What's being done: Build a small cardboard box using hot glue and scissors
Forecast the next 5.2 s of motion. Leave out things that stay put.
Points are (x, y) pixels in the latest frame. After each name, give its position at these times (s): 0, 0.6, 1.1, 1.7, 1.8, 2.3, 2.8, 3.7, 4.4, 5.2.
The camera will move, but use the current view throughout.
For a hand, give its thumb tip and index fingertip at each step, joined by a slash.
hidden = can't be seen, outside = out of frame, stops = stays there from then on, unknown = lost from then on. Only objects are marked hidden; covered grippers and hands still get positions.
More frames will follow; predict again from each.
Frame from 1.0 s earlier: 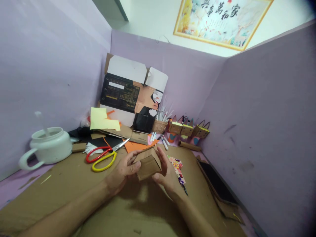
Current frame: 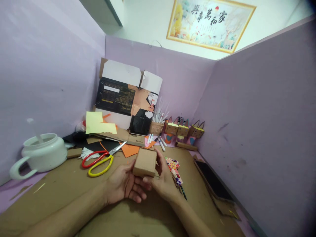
small brown cardboard box: (145, 163) (148, 162) (165, 157) (143, 176) (144, 178) (135, 178) (139, 174) (155, 164) (167, 154) (167, 157)
scissors with red and yellow handles: (107, 155) (107, 155) (107, 155) (107, 155) (107, 155) (107, 155) (107, 155) hidden (132, 160) (140, 171)
left hand: (139, 159)/(151, 181) (141, 157)/(144, 155) (128, 146)/(126, 141) (139, 185)/(141, 162) (142, 184)/(140, 159) (131, 157)/(135, 155) (141, 187)/(140, 158) unknown
right hand: (143, 180)/(155, 147) (156, 167)/(155, 147) (180, 149)/(166, 147) (157, 161)/(154, 159) (166, 162)/(161, 158) (138, 167)/(144, 157) (153, 160)/(144, 154) (166, 160)/(159, 156) (175, 154)/(171, 149) (171, 160)/(170, 148)

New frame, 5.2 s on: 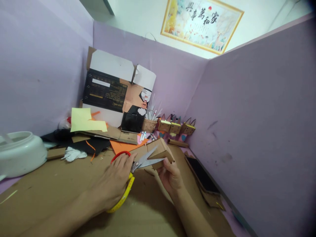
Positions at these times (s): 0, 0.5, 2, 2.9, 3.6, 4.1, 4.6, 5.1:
small brown cardboard box: (159, 155) (159, 155) (158, 156) (157, 157) (147, 163) (148, 167) (148, 163) (161, 155)
scissors with red and yellow handles: (131, 170) (133, 172) (128, 171) (127, 172) (122, 154) (124, 155) (124, 157) (126, 161)
left hand: (125, 175)/(135, 155) (124, 174)/(137, 158) (121, 169)/(132, 158) (120, 174)/(132, 167) (134, 163)/(131, 154) (138, 165)/(132, 154) (136, 161)/(132, 152) (121, 164)/(129, 153)
right hand: (164, 158)/(163, 145) (162, 159)/(162, 145) (159, 162)/(163, 144) (158, 160)/(161, 144) (159, 174)/(147, 156) (152, 174)/(150, 149) (152, 179)/(153, 147) (171, 153)/(168, 145)

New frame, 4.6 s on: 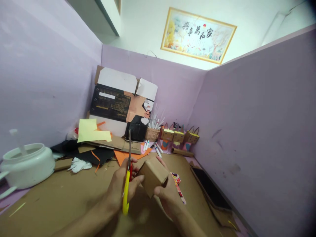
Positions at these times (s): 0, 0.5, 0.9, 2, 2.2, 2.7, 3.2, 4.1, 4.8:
small brown cardboard box: (153, 175) (166, 166) (162, 168) (162, 170) (162, 170) (159, 175) (159, 175) (155, 180) (154, 179)
scissors with red and yellow handles: (129, 169) (130, 173) (134, 178) (132, 179) stops
left hand: (141, 173)/(137, 163) (126, 176)/(133, 164) (126, 183)/(136, 165) (124, 180)/(133, 170) (124, 181)/(132, 177) (123, 180)/(133, 173) (125, 181)/(133, 175) (126, 183)/(136, 175) (125, 187)/(137, 175)
right hand: (157, 192)/(157, 158) (176, 165)/(172, 156) (170, 171)/(170, 154) (166, 174)/(170, 157) (166, 174)/(170, 157) (160, 183)/(165, 159) (161, 182)/(167, 159) (152, 190)/(163, 161) (152, 191)/(162, 161)

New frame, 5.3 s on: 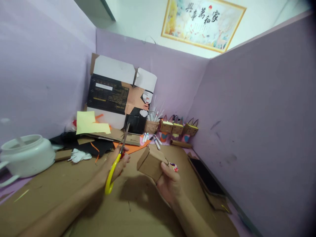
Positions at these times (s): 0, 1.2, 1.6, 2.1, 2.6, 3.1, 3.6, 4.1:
small brown cardboard box: (152, 163) (143, 171) (144, 176) (156, 162) (166, 158) (164, 162) (157, 165) (157, 166)
scissors with red and yellow handles: (119, 155) (124, 157) (129, 160) (120, 161) (116, 152) (129, 170) stops
left hand: (129, 156)/(127, 151) (136, 164)/(140, 165) (141, 165)/(143, 160) (126, 159)/(129, 155) (122, 155)/(133, 157) (121, 175)/(136, 159) (119, 174)/(133, 162) (118, 174)/(129, 168)
right hand: (161, 165)/(156, 151) (147, 164)/(134, 170) (155, 177)/(146, 160) (168, 163)/(160, 157) (177, 159)/(171, 151) (174, 170)/(167, 154) (166, 178)/(154, 152) (165, 178)/(155, 156)

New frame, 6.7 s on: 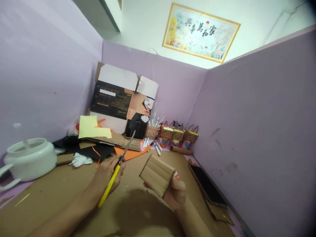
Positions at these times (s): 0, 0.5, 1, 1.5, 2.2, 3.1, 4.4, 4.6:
small brown cardboard box: (157, 175) (154, 177) (145, 173) (149, 178) (148, 182) (145, 171) (143, 184) (143, 183)
scissors with red and yellow handles: (119, 165) (120, 167) (125, 166) (132, 175) (127, 167) (125, 165) stops
left hand: (125, 163)/(126, 163) (131, 167)/(129, 162) (141, 179)/(137, 164) (141, 187)/(143, 164) (142, 179)/(137, 166) (139, 163)/(140, 165) unknown
right hand: (174, 180)/(160, 169) (165, 192)/(156, 161) (149, 196)/(153, 160) (154, 177)/(147, 167) (144, 192)/(150, 158) (155, 187)/(153, 158) (155, 167)/(145, 171) (159, 163)/(145, 168)

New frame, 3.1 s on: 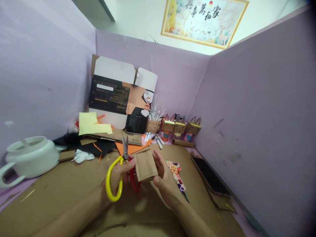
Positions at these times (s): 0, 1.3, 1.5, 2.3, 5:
small brown cardboard box: (146, 165) (143, 178) (144, 177) (145, 174) hidden
scissors with red and yellow handles: (125, 159) (126, 158) (126, 158) (126, 157) (128, 170)
right hand: (156, 180)/(154, 151) (155, 161)/(145, 165) (159, 157)/(146, 162) (157, 169)/(149, 158) unknown

